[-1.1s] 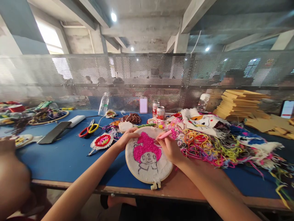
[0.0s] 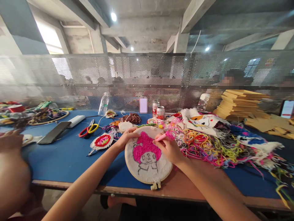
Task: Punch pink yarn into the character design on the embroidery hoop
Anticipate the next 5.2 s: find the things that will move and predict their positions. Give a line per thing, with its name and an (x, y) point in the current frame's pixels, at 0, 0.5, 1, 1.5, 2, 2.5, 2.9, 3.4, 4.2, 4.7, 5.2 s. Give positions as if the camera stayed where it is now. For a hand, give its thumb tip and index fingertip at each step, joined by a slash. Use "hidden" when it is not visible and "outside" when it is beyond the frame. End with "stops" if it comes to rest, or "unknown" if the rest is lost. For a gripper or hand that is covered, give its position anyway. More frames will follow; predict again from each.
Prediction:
pink punch needle: (161, 138) (164, 135) (165, 134) (160, 142) (166, 134) (161, 138) (161, 140) (165, 134) (162, 137) (166, 134) (159, 141)
right hand: (155, 141)/(156, 144) (157, 139)/(157, 141) (158, 138)/(158, 140) (153, 143)/(153, 145) (160, 138)/(158, 140) (154, 141)/(155, 145) (154, 142)/(152, 145) (159, 138)/(158, 140) (157, 140)/(156, 142) (160, 138)/(158, 139) (154, 144)/(154, 147)

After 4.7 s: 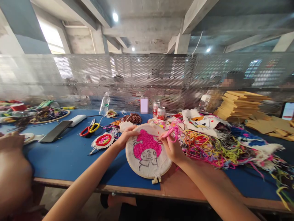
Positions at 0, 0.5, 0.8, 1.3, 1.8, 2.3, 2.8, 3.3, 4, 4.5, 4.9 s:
pink punch needle: (167, 134) (160, 142) (159, 141) (161, 140) (160, 142) (156, 140) (157, 137) (162, 134) (162, 135) (161, 141) (164, 134)
left hand: (140, 134)/(141, 131) (141, 135)/(140, 133) (141, 134)/(141, 133) (138, 125)/(140, 132) (141, 134)/(143, 130) stops
right hand: (161, 138)/(159, 139) (155, 144)/(155, 146) (155, 144)/(154, 146) (155, 143)/(154, 143) (155, 144)/(155, 147) (154, 145)/(154, 147) (154, 144)/(154, 145) (158, 139)/(157, 141) (160, 139)/(156, 140) (156, 145)/(154, 147) (161, 137)/(158, 138)

